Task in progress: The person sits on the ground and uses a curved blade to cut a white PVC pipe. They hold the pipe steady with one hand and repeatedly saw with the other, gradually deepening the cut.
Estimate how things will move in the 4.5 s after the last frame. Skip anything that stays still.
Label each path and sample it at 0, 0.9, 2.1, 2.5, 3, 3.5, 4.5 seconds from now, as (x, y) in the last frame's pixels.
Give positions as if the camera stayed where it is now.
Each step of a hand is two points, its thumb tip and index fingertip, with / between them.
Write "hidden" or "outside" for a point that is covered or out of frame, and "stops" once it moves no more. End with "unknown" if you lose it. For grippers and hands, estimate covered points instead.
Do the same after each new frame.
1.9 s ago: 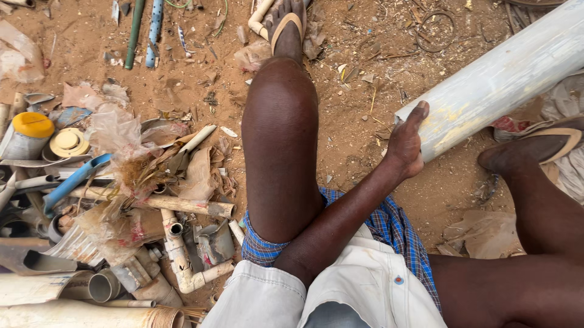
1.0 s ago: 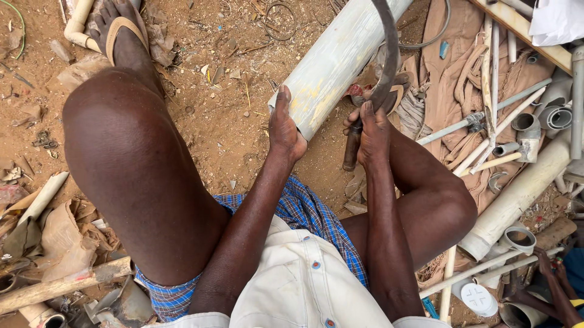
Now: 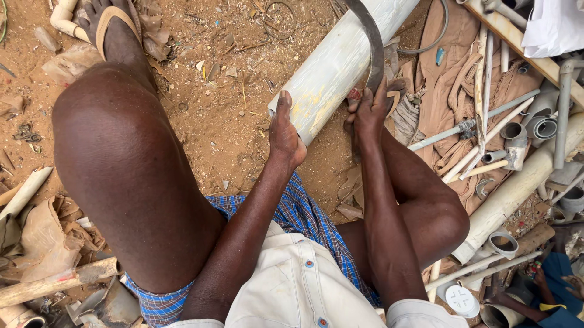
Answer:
large white PVC pipe: (339, 66) (347, 62) (356, 59) (348, 63) (348, 58) (341, 74) (344, 67)
curved sickle blade: (377, 56) (345, 65) (345, 71) (368, 53) (373, 45) (362, 69) (367, 59)
left hand: (280, 96)/(284, 99) (277, 99)/(280, 101) (274, 103)/(279, 105) stops
right hand: (366, 89)/(383, 74) (341, 109)/(359, 93) (345, 111)/(363, 94) (357, 100)/(378, 85) (364, 89)/(384, 74) (352, 114)/(371, 99) (353, 102)/(374, 89)

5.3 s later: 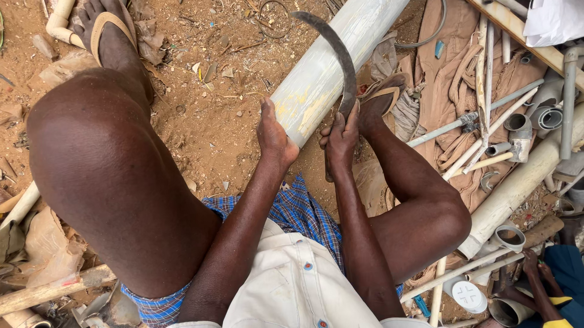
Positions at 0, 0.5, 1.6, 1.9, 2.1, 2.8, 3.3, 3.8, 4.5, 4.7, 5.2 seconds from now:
large white PVC pipe: (330, 66) (334, 63) (330, 68) (332, 65) (324, 70) (332, 69) (323, 75) (328, 71) (326, 77) (332, 68) (336, 67)
curved sickle blade: (347, 66) (363, 54) (351, 62) (359, 53) (342, 69) (323, 83) (339, 72) (358, 62) (343, 72) (321, 87) (328, 82)
right hand: (338, 114)/(357, 101) (351, 92)/(370, 76) (341, 102)/(362, 84) (345, 95)/(367, 80) (331, 118)/(351, 104) (324, 125)/(341, 105) (336, 115)/(355, 97) (351, 99)/(372, 83) (341, 108)/(357, 88) (324, 128)/(341, 108) (329, 126)/(345, 108)

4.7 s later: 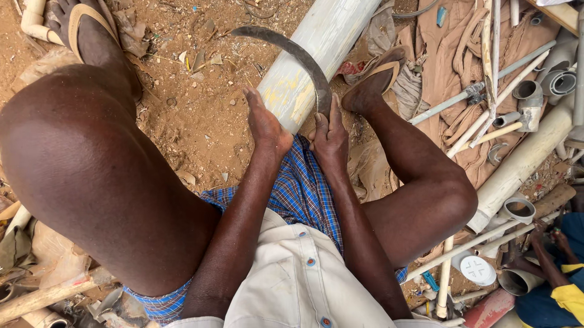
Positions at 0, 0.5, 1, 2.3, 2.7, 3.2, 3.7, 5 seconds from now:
large white PVC pipe: (324, 47) (328, 46) (324, 47) (351, 14) outside outside outside outside
curved sickle blade: (313, 69) (320, 63) (316, 68) (311, 77) (324, 77) (321, 84) (319, 86) (332, 83)
left hand: (244, 93)/(257, 93) (244, 95)/(257, 92) (247, 96)/(258, 92) (247, 94)/(277, 80) (261, 89)/(286, 81) (323, 66)/(349, 63) (346, 68)/(370, 69) (295, 78)/(323, 76)
right hand: (319, 113)/(335, 91) (324, 111)/(341, 90) (320, 117)/(338, 98) (321, 118)/(335, 100) (332, 120)/(346, 99) (372, 92)/(383, 75) (339, 111)/(352, 93) (331, 128)/(345, 107)

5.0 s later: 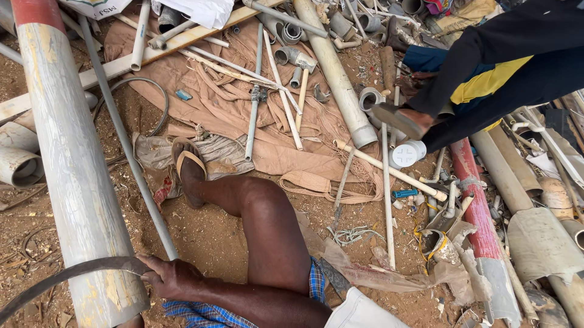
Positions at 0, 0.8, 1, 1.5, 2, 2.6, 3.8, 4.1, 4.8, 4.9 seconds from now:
large white PVC pipe: (69, 159) (74, 200) (85, 222) (80, 230) (78, 228) (85, 228) (75, 223) (69, 227) (78, 228) (77, 230)
curved sickle blade: (100, 264) (98, 272) (99, 263) (87, 207) (80, 206) (79, 206) (81, 248) (80, 238) (97, 255) (82, 223)
left hand: (77, 295)/(107, 255) outside/(89, 294) outside/(98, 297) outside/(107, 311) outside/(110, 307) (91, 327)/(122, 307) outside/(109, 301) outside/(111, 311) outside/(117, 303) outside/(117, 305)
right hand: (144, 280)/(140, 253) (144, 281)/(137, 255) (143, 269)/(139, 247) (123, 225)/(127, 203) (120, 215)/(117, 193) (117, 213)/(110, 190) (124, 255)/(112, 234) (118, 244)/(109, 222) (136, 253)/(122, 235) (123, 227)/(112, 207)

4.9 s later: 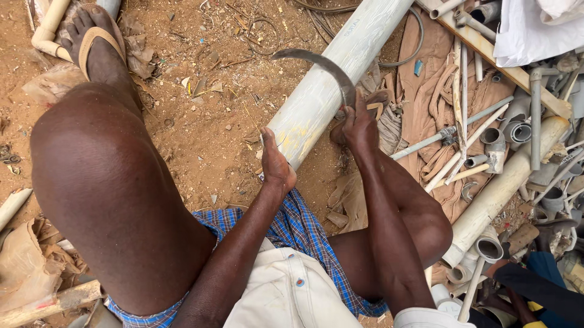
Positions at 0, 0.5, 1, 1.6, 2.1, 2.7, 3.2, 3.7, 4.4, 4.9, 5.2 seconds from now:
large white PVC pipe: (336, 75) (333, 78) (332, 83) (332, 86) (331, 85) (330, 85) (331, 87) (328, 85) (331, 80) (332, 83) (330, 88)
curved sickle blade: (338, 73) (296, 114) (303, 109) (299, 114) (302, 112) (312, 104) (314, 104) (309, 104) (308, 99) (310, 100) (312, 104)
left hand: (261, 133)/(268, 132) (262, 135)/(272, 134) (266, 135)/(274, 135) (268, 133)/(276, 133) (266, 133)/(277, 130) (267, 132)/(278, 129) (266, 131)/(278, 128) (266, 131)/(281, 125) (266, 131)/(275, 129) stops
right hand: (347, 108)/(359, 89) (317, 143)/(325, 121) (316, 143)/(328, 123) (314, 148)/(325, 127) (315, 150)/(328, 129) (327, 141)/(340, 122) (327, 142)/(340, 122) (323, 140)/(336, 119) (320, 133)/(332, 110) (323, 135)/(334, 113) (326, 139)/(338, 119)

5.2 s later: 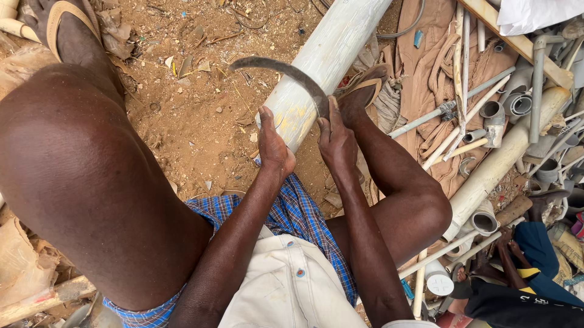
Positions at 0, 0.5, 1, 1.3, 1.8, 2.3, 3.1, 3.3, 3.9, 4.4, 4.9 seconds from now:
curved sickle blade: (307, 81) (312, 74) (316, 71) (298, 92) (305, 89) (315, 65) (300, 80) (322, 54) (309, 68) (298, 82) (328, 43)
right hand: (322, 119)/(335, 96) (324, 114)/(337, 92) (326, 112)/(340, 91) (314, 136)/(327, 114) (315, 134)/(330, 112) (325, 111)/(340, 88) (315, 122)/(329, 100) (332, 94)/(345, 71) (323, 106)/(336, 84) (316, 122)/(327, 100) (336, 77)/(350, 53)

